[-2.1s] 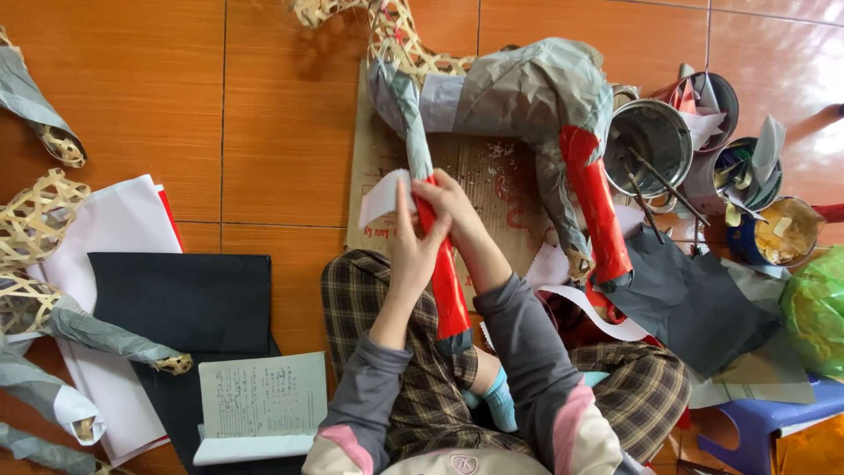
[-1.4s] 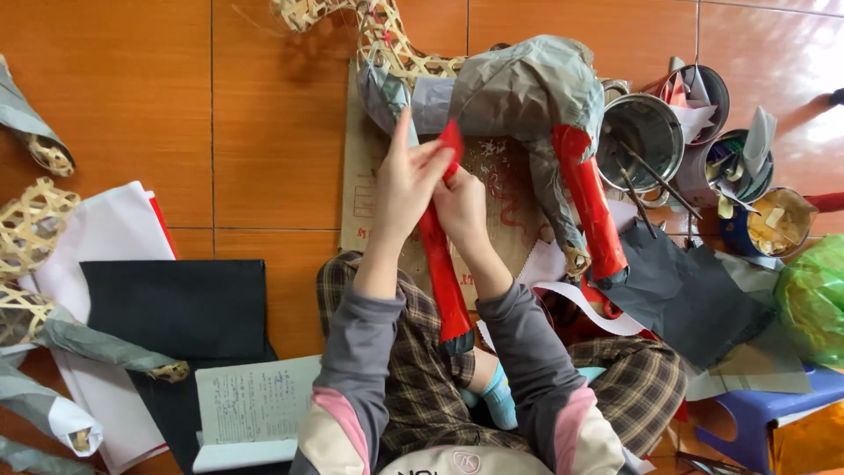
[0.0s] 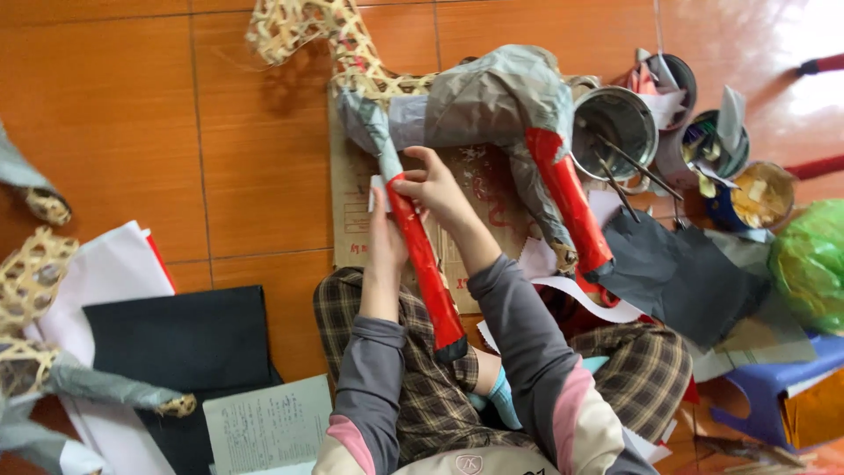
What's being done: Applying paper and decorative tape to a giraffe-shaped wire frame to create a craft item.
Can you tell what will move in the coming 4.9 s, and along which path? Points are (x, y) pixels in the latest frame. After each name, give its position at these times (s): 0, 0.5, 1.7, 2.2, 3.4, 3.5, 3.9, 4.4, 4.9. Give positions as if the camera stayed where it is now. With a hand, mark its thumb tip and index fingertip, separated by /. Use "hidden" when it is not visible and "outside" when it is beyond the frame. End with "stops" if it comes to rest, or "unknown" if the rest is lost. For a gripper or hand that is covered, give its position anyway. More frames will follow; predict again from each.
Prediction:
paper-covered woven giraffe frame: (442, 116) (439, 114) (444, 108) (441, 110) (443, 114) (443, 113) (442, 113) (444, 113) (455, 103)
short red tape strip: (393, 194) (386, 193) (398, 184) (404, 184) (405, 185) (404, 183) (408, 183) (406, 189) (428, 175)
thin glue brush: (620, 193) (620, 193) (602, 141) (424, 200) (614, 140) (624, 152) (603, 175) stops
left hand: (373, 184)/(405, 178) (388, 179)/(405, 183) (416, 202)/(403, 179) (413, 205)/(388, 179) (408, 202)/(371, 174) (411, 200)/(374, 173) (411, 200)/(384, 165) (388, 167)/(406, 157) (385, 223)/(372, 216)
right hand: (389, 186)/(405, 151) (533, 153)/(530, 155) (631, 179)/(619, 174) (476, 218)/(462, 221) (627, 174)/(627, 172) (641, 189)/(642, 191) (429, 256)/(420, 240) (440, 278)/(424, 252) (450, 254)/(443, 221)

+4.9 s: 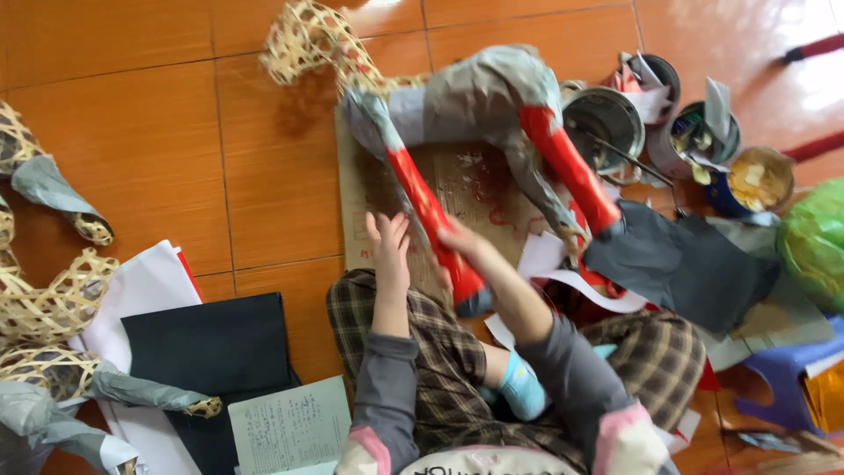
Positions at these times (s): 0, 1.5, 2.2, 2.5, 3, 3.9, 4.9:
paper-covered woven giraffe frame: (439, 110) (364, 131) (355, 127) stops
black paper piece: (640, 253) (647, 249) (534, 288) (477, 287) (460, 309) (432, 283) (452, 279)
left hand: (378, 215)/(369, 214) (464, 257)/(464, 258) (485, 284)/(483, 271) (434, 292)/(428, 277) (419, 299)/(437, 294) (447, 299)/(426, 276) (464, 249)/(428, 220)
right hand: (435, 235)/(430, 210) (613, 274)/(616, 271) (486, 329)/(489, 316) (497, 288)/(520, 258) (494, 310)/(489, 277) (462, 285)/(469, 280) (448, 261)/(450, 247)

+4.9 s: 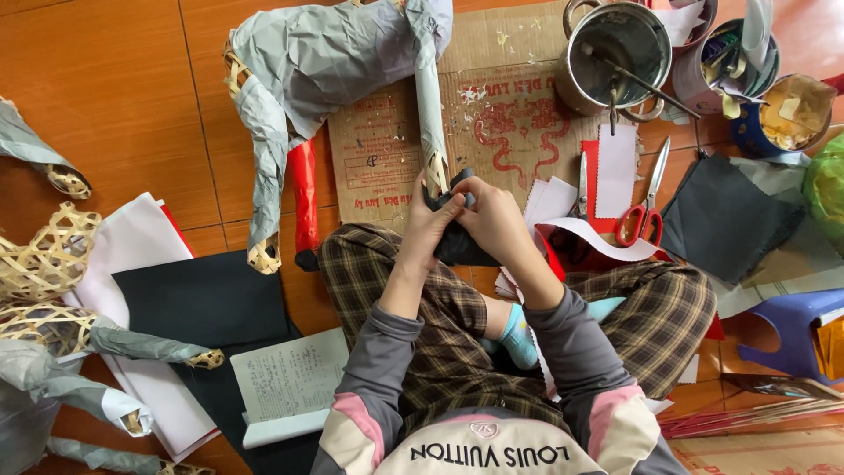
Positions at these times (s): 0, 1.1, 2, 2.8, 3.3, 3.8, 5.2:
paper-covered woven giraffe frame: (340, 55) (339, 57) (336, 60) (348, 66) (362, 61) (368, 57) (356, 55)
long red tape strip with white backing: (547, 376) (547, 376) (547, 376) (558, 336) (557, 341) (562, 339) (536, 254)
black paper piece: (455, 227) (468, 222) (456, 243) (486, 235) (515, 242) (518, 242) (487, 231)
left hand: (469, 193)/(429, 161) (463, 192)/(438, 171) (460, 217)/(455, 200) (476, 212)/(469, 214) (484, 220)/(480, 213) (479, 220)/(486, 211) (477, 229)/(474, 210)
right hand: (451, 207)/(454, 192) (456, 209)/(468, 211) (404, 185)/(401, 138) (596, 234)/(596, 231) (512, 276)/(519, 273) (534, 248)/(533, 248) (536, 74)/(571, 61)

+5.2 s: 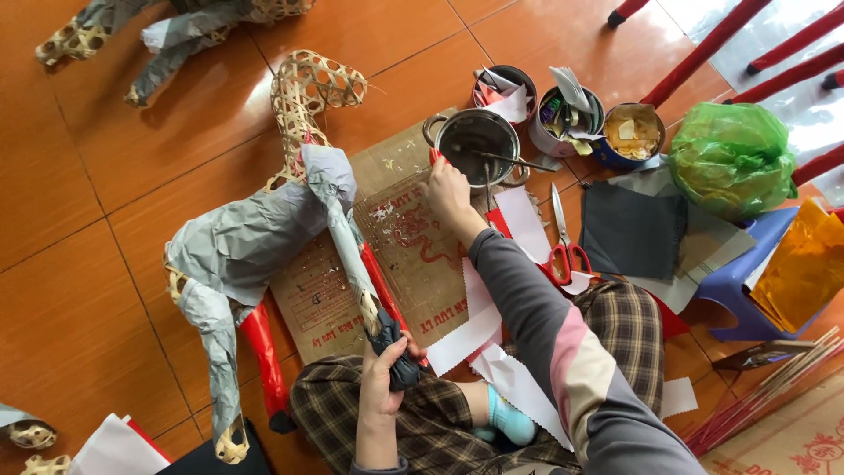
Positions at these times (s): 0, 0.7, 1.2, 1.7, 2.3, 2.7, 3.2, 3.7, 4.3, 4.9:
long red tape strip with white backing: (468, 336) (455, 387) (438, 376) (426, 350) (421, 331) (430, 324) (431, 323) (435, 314) (427, 315) (244, 341)
black paper piece: (393, 351) (350, 411) (350, 411) (350, 411) (350, 411) (350, 411) (375, 401) (387, 385) (396, 372) (403, 373)
left hand: (404, 340)/(398, 323) (381, 352)/(323, 345) (422, 354)/(420, 358) (333, 419)/(335, 427) (360, 366)/(363, 377) (369, 361)/(370, 356) (380, 356)/(371, 332) (402, 347)/(376, 330) (362, 352)/(359, 327) (273, 301)/(201, 313)
right hand: (418, 185)/(439, 168) (437, 304)/(429, 300) (464, 423)/(456, 429) (421, 352)/(426, 335) (415, 334)/(413, 324) (426, 327)/(422, 315) (423, 322)/(422, 309) (395, 369)/(383, 324) (364, 320)/(364, 325) (358, 340)/(368, 294)

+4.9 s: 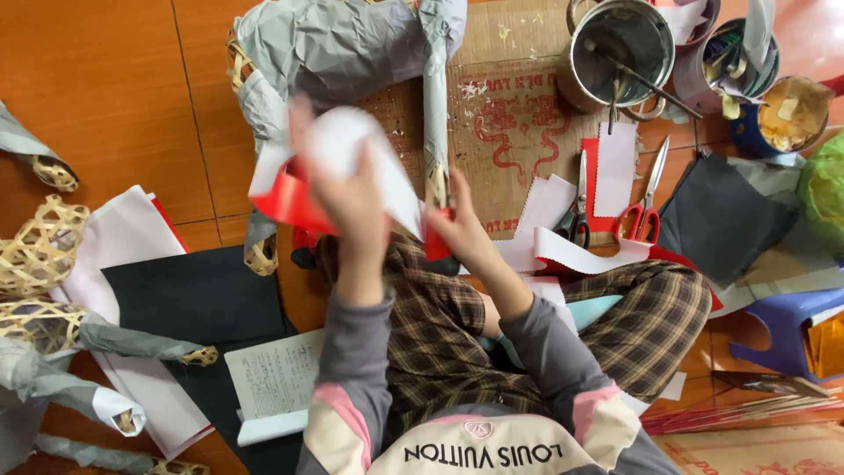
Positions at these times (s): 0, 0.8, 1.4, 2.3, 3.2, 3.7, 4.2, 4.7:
paper-covered woven giraffe frame: (353, 50) (351, 45) (352, 46) (351, 43) (356, 52) (345, 57) (338, 59) (338, 58)
long red tape strip with white backing: (336, 158) (476, 164) (498, 187) (352, 133) (482, 156) (470, 129) (456, 153) (438, 55)
left hand: (368, 130)/(295, 105) (462, 212)/(438, 190) (464, 217)/(439, 197) (354, 121)/(277, 90) (470, 187)/(436, 165) (471, 208)/(432, 163) (440, 183)/(365, 151) (476, 97)/(460, 36)
right hand: (426, 214)/(450, 171) (470, 198)/(476, 215) (547, 195)/(537, 191) (434, 171)/(429, 166) (469, 187)/(469, 201) (421, 163)/(433, 183) (421, 151)/(417, 151) (438, 180)/(435, 180)

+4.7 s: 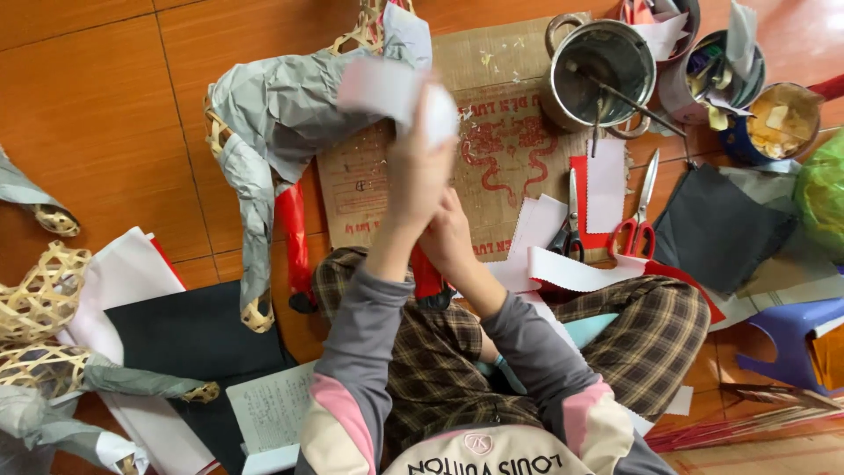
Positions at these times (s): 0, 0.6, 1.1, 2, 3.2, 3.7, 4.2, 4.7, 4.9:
paper-covered woven giraffe frame: (316, 103) (323, 106) (321, 99) (320, 103) (307, 82) (311, 90) (310, 90) (305, 93) (294, 92)
long red tape strip with white backing: (409, 99) (477, 165) (415, 201) (461, 131) (365, 111) (418, 120) (430, 116) (421, 206) (397, 133)
left hand: (448, 138)/(425, 85) (442, 204)/(413, 181) (448, 233)/(414, 175) (418, 163)/(380, 137) (369, 115)/(336, 92) (398, 128)/(377, 119) (429, 125)/(405, 111) (427, 147)/(397, 111) (423, 122)/(383, 106)
right hand: (420, 215)/(417, 215) (436, 194)/(445, 211) (408, 161)/(408, 182) (432, 159)/(432, 173) (393, 133)/(416, 83) (427, 135)/(421, 138) (434, 137)/(443, 149) (388, 115)/(402, 125) (392, 111)/(397, 120)

